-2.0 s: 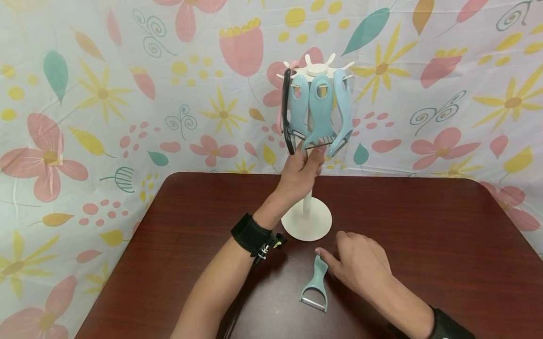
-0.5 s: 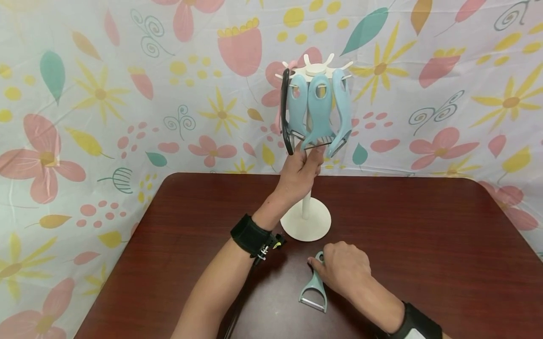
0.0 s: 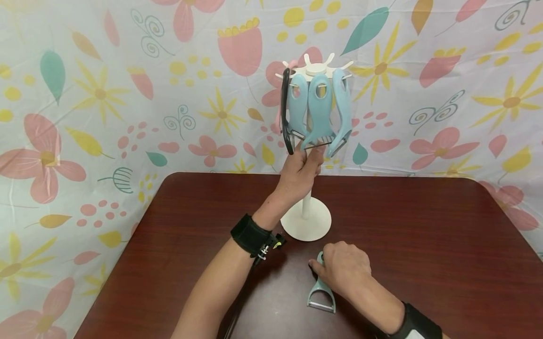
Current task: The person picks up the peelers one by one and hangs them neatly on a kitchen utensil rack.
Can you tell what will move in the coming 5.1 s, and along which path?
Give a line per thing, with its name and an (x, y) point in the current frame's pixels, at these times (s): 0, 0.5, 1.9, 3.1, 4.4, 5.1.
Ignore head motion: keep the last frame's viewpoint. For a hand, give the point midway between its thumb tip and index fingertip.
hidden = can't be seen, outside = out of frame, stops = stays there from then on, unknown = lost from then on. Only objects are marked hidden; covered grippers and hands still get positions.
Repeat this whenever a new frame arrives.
pale teal Y-shaped peeler: (321, 283) (325, 286) (344, 243) (355, 209) (367, 162) (374, 138)
right hand: (329, 268) (332, 270) (349, 237) (360, 201) (375, 155) (381, 128)

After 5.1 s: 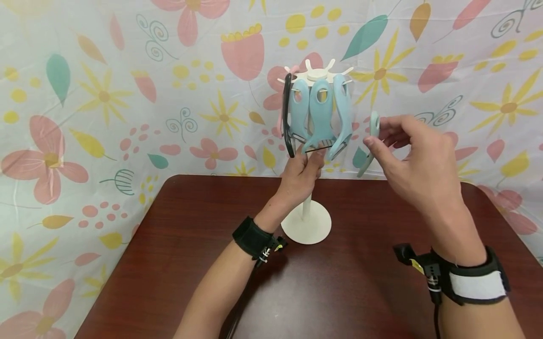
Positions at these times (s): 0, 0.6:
pale teal Y-shaped peeler: (373, 141) (370, 118)
right hand: (381, 132) (381, 112)

